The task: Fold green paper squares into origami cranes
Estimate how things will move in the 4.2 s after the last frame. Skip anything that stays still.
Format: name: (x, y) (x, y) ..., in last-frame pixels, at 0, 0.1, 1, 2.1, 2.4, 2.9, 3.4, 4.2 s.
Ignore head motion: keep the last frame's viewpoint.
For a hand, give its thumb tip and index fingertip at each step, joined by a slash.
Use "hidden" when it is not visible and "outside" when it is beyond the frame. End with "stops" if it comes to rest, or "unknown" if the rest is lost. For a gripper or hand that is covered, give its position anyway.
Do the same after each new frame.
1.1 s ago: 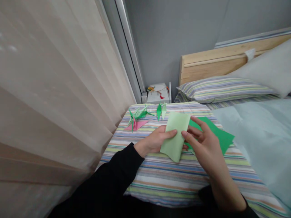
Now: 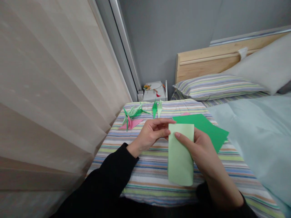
light green paper square: (181, 154) (181, 155) (181, 157) (177, 152) (174, 159) (176, 163) (162, 146) (167, 141)
left hand: (173, 132)/(174, 123) (173, 133)/(175, 123) (173, 131)/(174, 125) (172, 127)/(170, 122) (173, 129)/(172, 126) (174, 130)/(171, 132) (172, 129)/(167, 131) (168, 122)/(172, 117)
right hand: (174, 133)/(173, 130) (173, 133)/(172, 132) (171, 136)/(172, 135) (178, 129)/(178, 134) (175, 132)/(179, 142) (168, 138)/(172, 148) (170, 141)/(167, 129) (169, 136)/(173, 142)

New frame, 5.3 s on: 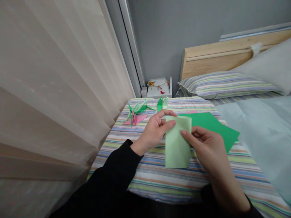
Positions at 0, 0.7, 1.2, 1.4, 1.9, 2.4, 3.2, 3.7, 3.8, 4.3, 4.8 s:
light green paper square: (178, 142) (179, 142) (180, 143) (180, 143) (180, 143) (180, 143) (178, 143) (181, 146) (178, 147) (177, 152) (177, 152)
left hand: (178, 121)/(176, 117) (173, 117)/(177, 115) (172, 116)/(174, 111) (173, 116)/(175, 112) (173, 116)/(174, 113) (173, 115)/(171, 113) (176, 119)/(171, 118) (180, 124)/(174, 125) (180, 124)/(175, 126) (183, 128)/(176, 129) (181, 127)/(176, 129)
right hand: (179, 130)/(181, 136) (180, 130)/(183, 137) (182, 129)/(184, 136) (182, 130)/(183, 136) (182, 130)/(183, 136) (182, 130)/(183, 138) (180, 131)/(185, 141) (182, 130)/(191, 121) (183, 130)/(191, 125) (183, 129)/(185, 134) (184, 129)/(185, 134)

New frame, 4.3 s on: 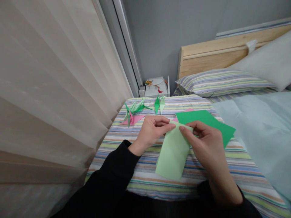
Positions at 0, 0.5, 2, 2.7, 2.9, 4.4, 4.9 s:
light green paper square: (174, 150) (174, 150) (172, 138) (195, 140) (186, 144) (157, 130) (155, 134)
left hand: (179, 126)/(173, 127) (178, 126)/(173, 127) (169, 116)/(163, 121) (188, 158)/(181, 155) (183, 138)/(182, 144) (154, 114)/(152, 107) (154, 117)/(150, 106)
right hand: (180, 127)/(181, 133) (181, 128)/(182, 132) (173, 133)/(178, 143) (201, 119)/(214, 116) (186, 124)/(197, 118) (160, 108)/(163, 113) (159, 113)/(162, 116)

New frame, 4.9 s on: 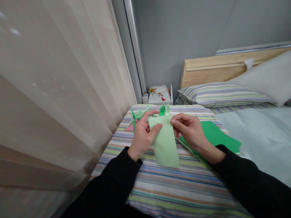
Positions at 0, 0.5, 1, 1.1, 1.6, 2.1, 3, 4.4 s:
light green paper square: (165, 142) (163, 145) (163, 145) (163, 145) (163, 142) (161, 135) (159, 130) (160, 133)
left hand: (164, 125)/(160, 114) (164, 124)/(163, 121) (164, 124)/(162, 120) (164, 123)/(162, 119) (159, 118)/(158, 122) (164, 122)/(161, 126) (160, 125)/(161, 114) (160, 119)/(158, 118)
right hand: (169, 121)/(171, 124) (167, 124)/(169, 126) (166, 123)/(171, 128) (166, 123)/(172, 127) (168, 120)/(173, 126) (173, 118)/(173, 115) (165, 127)/(167, 130) (161, 135)/(170, 138)

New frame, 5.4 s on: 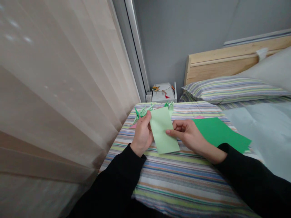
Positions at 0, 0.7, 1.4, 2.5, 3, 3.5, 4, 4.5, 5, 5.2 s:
light green paper square: (164, 130) (173, 148) (174, 152) hidden (168, 116) (171, 123) (175, 142) (160, 133) (168, 117) (169, 115)
left hand: (153, 111)/(159, 113) (174, 129)/(173, 135) (177, 135)/(175, 141) (161, 128)/(163, 112) (159, 118)/(155, 112) (162, 117)/(160, 114) (165, 119)/(162, 116) (172, 130)/(172, 130) (149, 111)/(162, 112) (156, 114)/(154, 107)
right hand: (164, 132)/(175, 135) (170, 125)/(174, 128) (169, 125)/(174, 129) unknown

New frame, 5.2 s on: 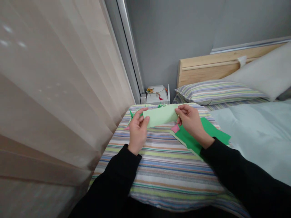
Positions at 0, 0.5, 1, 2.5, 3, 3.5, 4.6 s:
light green paper square: (161, 116) (160, 118) (160, 118) (161, 135) (162, 134) (160, 124) (165, 147)
left hand: (149, 115)/(148, 108) (147, 116)/(145, 111) (146, 115)/(141, 112) (151, 119)/(159, 125) (160, 124)/(160, 130) (158, 120)/(160, 122) (167, 137)/(163, 142)
right hand: (174, 109)/(177, 111) (174, 111)/(173, 107) (173, 110)/(176, 108) (164, 122)/(169, 124) (167, 116)/(171, 122) (167, 115)/(170, 120) (167, 132)/(167, 137)

